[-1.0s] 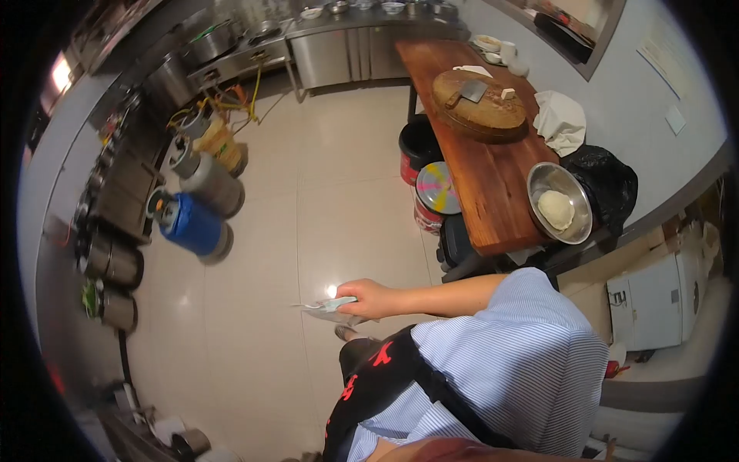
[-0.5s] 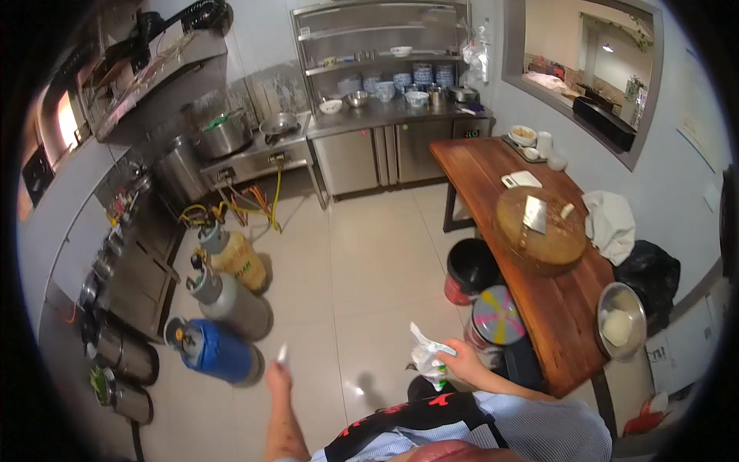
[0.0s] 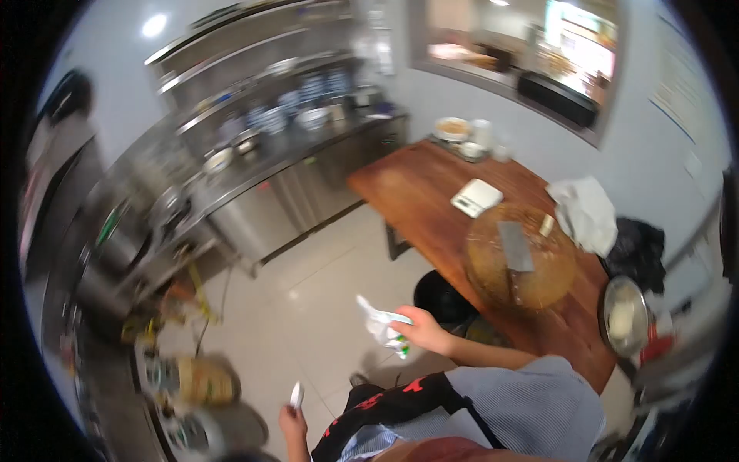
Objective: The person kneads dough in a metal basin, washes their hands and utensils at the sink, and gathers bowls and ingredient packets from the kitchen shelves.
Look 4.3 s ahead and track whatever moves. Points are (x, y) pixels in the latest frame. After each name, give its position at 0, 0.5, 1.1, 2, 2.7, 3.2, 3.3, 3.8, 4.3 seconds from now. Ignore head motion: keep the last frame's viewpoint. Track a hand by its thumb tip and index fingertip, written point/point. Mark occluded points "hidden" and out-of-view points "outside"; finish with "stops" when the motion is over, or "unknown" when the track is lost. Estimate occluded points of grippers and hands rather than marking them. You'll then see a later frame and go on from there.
white and green plastic packet: (386, 328) (378, 188) (434, 133) (453, 131) (322, 264) (207, 427) (190, 441) outside hidden
small white dish: (297, 395) (328, 215) (402, 136) (462, 124) hidden hidden hidden hidden hidden
left hand: (298, 405)/(294, 407) (320, 225)/(318, 223) (393, 139)/(393, 137) (462, 124)/(467, 120) (346, 263)/(351, 283) (222, 436)/(219, 443) (203, 451)/(199, 454) outside unknown
right hand: (393, 325)/(393, 321) (386, 188)/(387, 189) (441, 130)/(441, 131) (454, 132)/(456, 134) (304, 262)/(306, 270) (193, 418)/(196, 422) (179, 431)/(182, 434) outside unknown

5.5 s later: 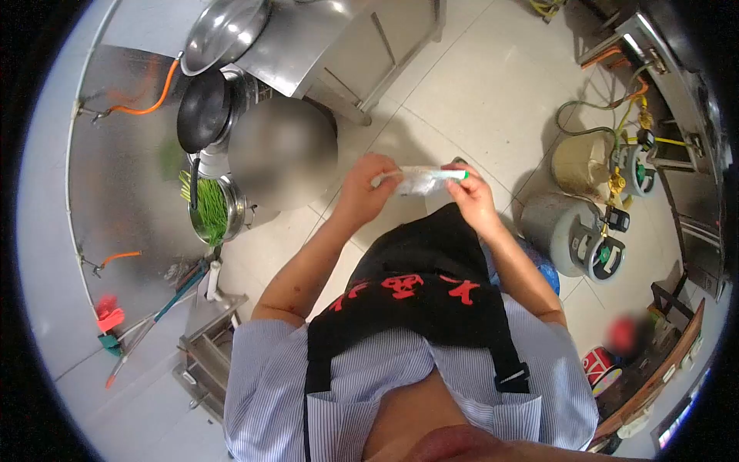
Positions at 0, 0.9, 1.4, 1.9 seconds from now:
white and green plastic packet: (421, 180) (435, 88) (401, 89) (350, 67)
steel sliding cabinet door: (375, 52) (364, 57) (366, 37) (366, 37)
left hand: (394, 178)/(393, 174) (367, 51)/(358, 44) (374, 82)/(371, 77) (354, 110)/(355, 111)
right hand: (447, 185)/(443, 177) (449, 92)/(449, 91) (417, 92)/(417, 92) (351, 71)/(350, 73)

